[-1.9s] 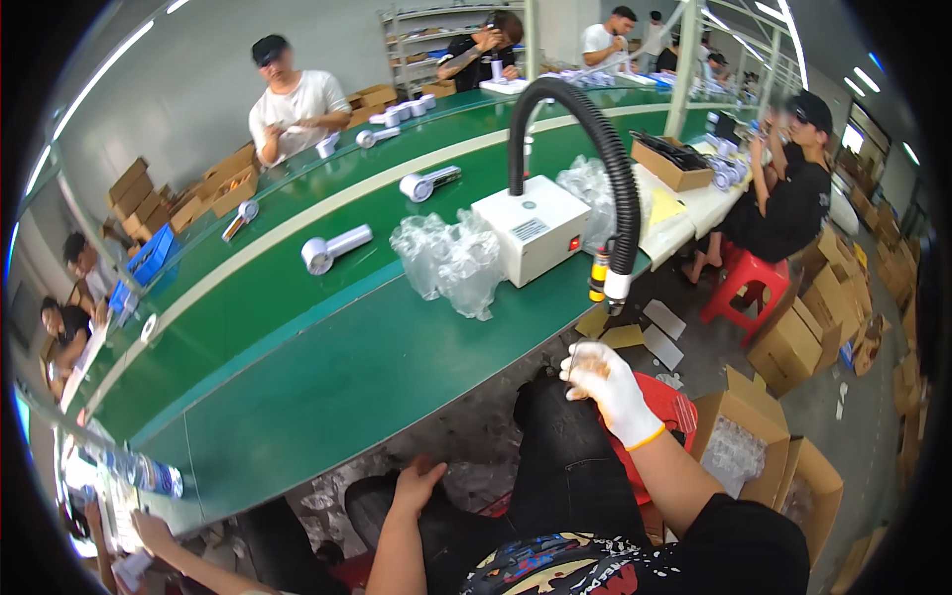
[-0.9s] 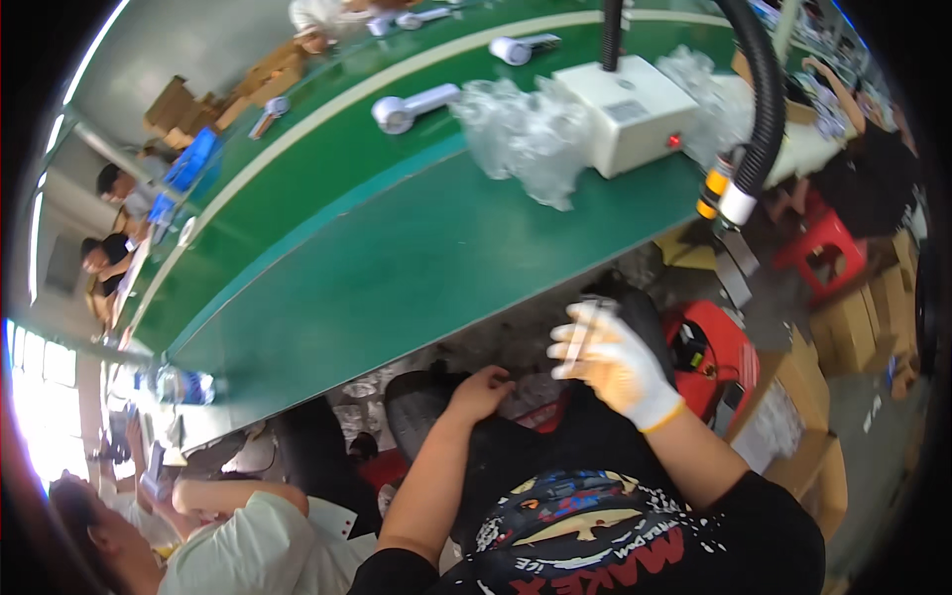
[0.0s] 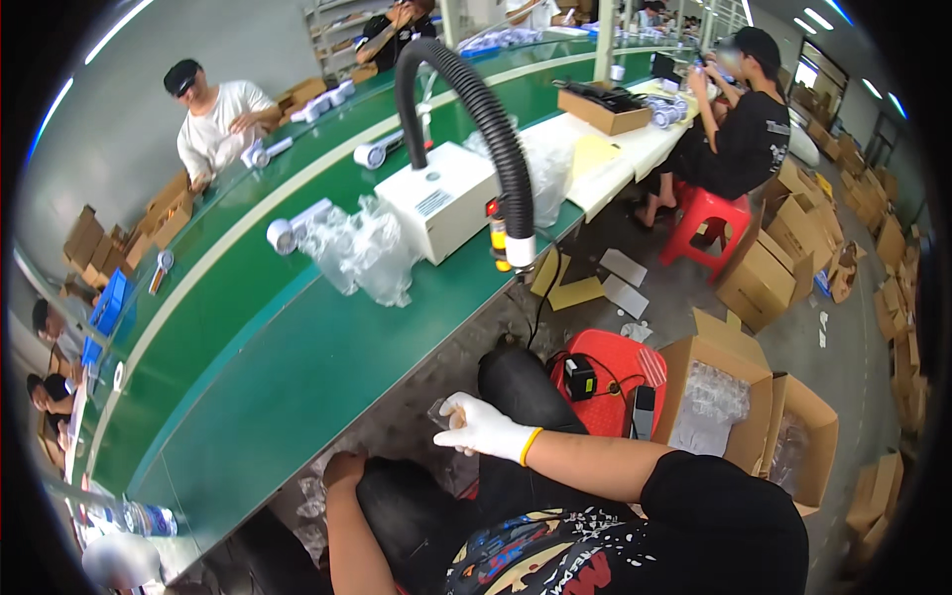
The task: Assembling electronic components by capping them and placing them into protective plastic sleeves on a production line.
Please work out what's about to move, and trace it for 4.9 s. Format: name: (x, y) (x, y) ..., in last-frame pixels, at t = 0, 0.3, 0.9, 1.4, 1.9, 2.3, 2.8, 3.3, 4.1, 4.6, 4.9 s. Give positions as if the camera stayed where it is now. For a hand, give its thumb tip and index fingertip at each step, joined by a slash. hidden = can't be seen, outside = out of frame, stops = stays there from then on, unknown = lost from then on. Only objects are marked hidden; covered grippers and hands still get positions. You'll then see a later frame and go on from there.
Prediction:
small clear plastic cap: (443, 415) (455, 400) (438, 414) (441, 423) (444, 418) (445, 406) (439, 417) (426, 425) (433, 425) stops
left hand: (367, 451)/(355, 459) (366, 442)/(354, 452) (328, 474)/(314, 472) (385, 455)/(379, 452) (367, 431)/(350, 424) (359, 429)/(343, 417) (327, 435)/(311, 426) (335, 451)/(319, 443) (342, 446)/(312, 438) (318, 429)/(311, 415) (312, 423)/(308, 410)
right hand: (442, 436)/(444, 419) (446, 417)/(446, 396) (435, 427)/(432, 410) (438, 437)/(435, 420) (442, 428)/(443, 422) (444, 412)/(446, 414) (438, 424)/(439, 426) (438, 432)/(435, 427) (440, 446)/(433, 431) stops

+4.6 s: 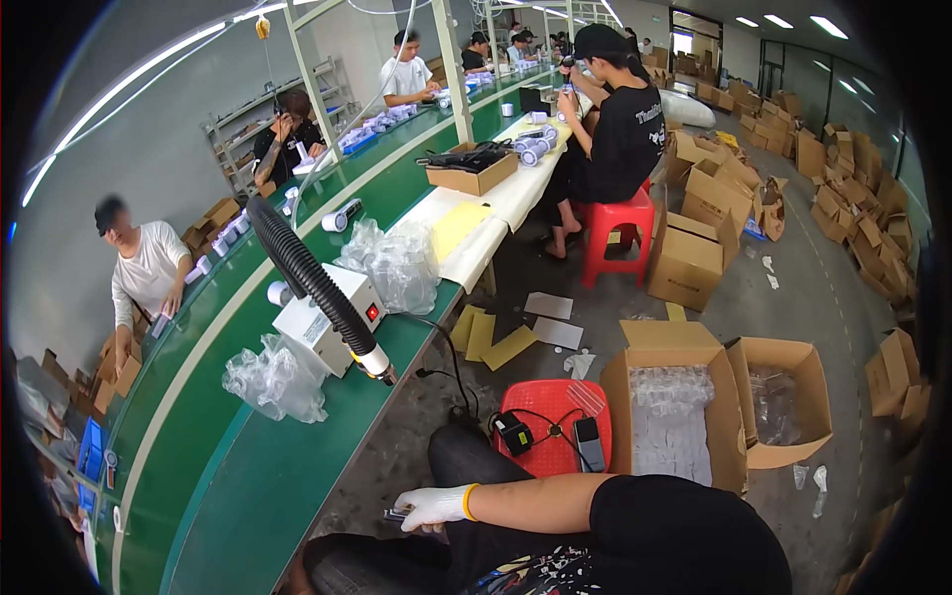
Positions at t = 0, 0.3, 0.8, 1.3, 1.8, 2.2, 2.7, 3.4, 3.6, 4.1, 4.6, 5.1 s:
small clear plastic cap: (397, 516) (394, 511) (391, 521) (391, 512) (398, 512) (401, 514) (406, 517) stops
left hand: (303, 541)/(293, 530) (296, 537)/(290, 526) (303, 553)/(300, 548) (366, 561)/(358, 563) (376, 549)/(377, 550) stops
right hand: (407, 528)/(401, 521) (405, 527)/(404, 522) (401, 536)/(407, 530) (395, 516)/(410, 519) (397, 514)/(412, 518) (397, 515)/(417, 518) (405, 527)/(422, 525) (420, 538)/(421, 523) (423, 538)/(421, 520) (409, 536)/(421, 527) stops

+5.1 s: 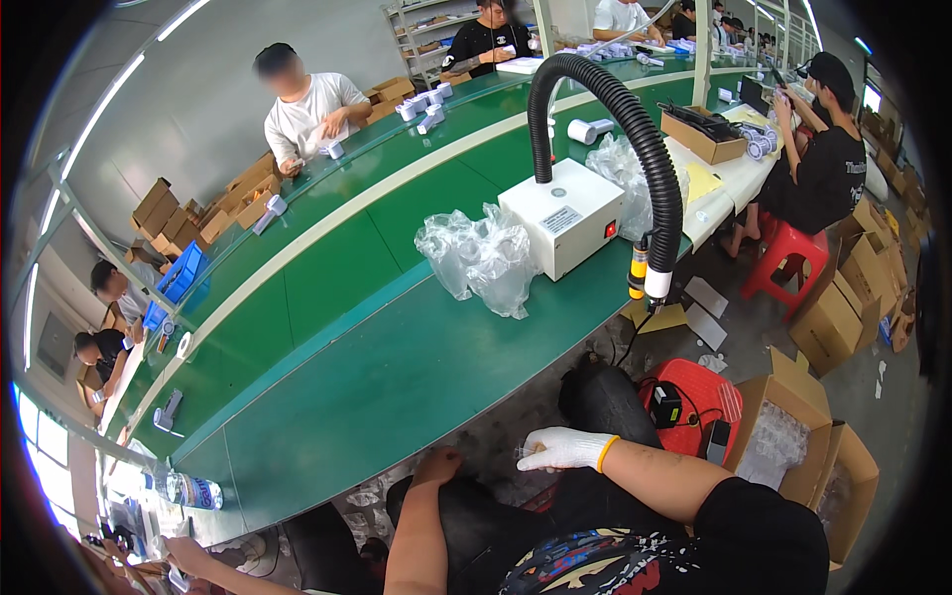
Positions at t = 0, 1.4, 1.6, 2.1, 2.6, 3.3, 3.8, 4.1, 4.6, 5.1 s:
small clear plastic cap: (527, 452) (527, 454) (530, 455) (535, 442) (540, 444) (531, 447) (537, 452) (539, 450) (531, 457) (506, 453)
left hand: (461, 455)/(457, 458) (460, 455)/(457, 458) (463, 455)/(459, 458) (467, 453)/(465, 454) (475, 436)/(474, 435) (488, 412)/(485, 408) (495, 409)/(493, 403) (499, 410)/(496, 406) (468, 440)/(464, 437) (438, 477)/(434, 471)
right hand: (520, 465)/(536, 465) (523, 469)/(538, 462) (524, 469)/(537, 459) (529, 457)/(543, 454) (533, 460)/(544, 453) (529, 465)/(536, 455) (532, 471)/(536, 459) (539, 471)/(548, 453) (531, 480)/(537, 458) (500, 467)/(513, 463)

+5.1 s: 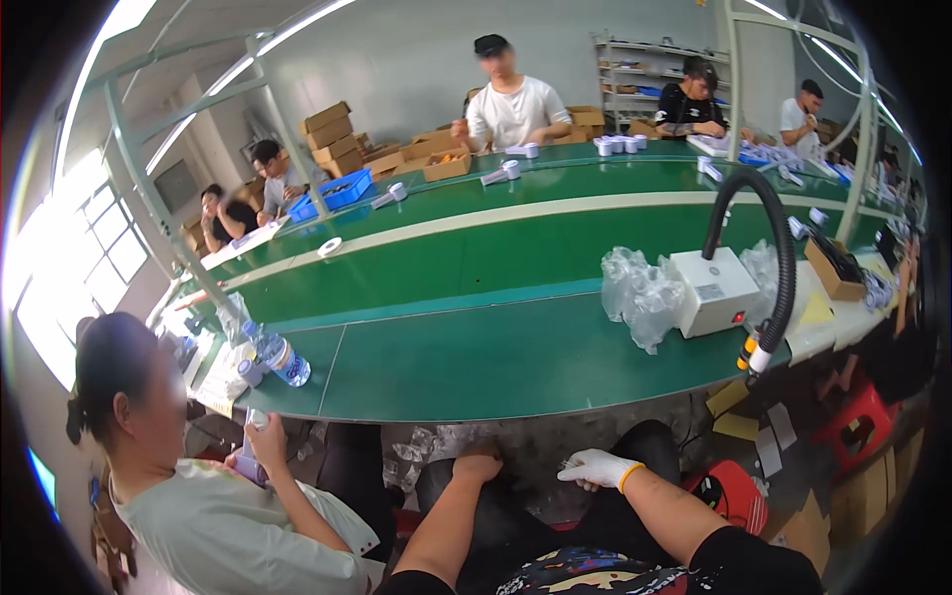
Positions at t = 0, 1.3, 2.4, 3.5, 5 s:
small clear plastic cap: (570, 466) (585, 450) stops
left hand: (497, 461)/(495, 455) (543, 455)/(540, 452) unknown
right hand: (559, 474)/(570, 477) (579, 453)/(585, 459) stops

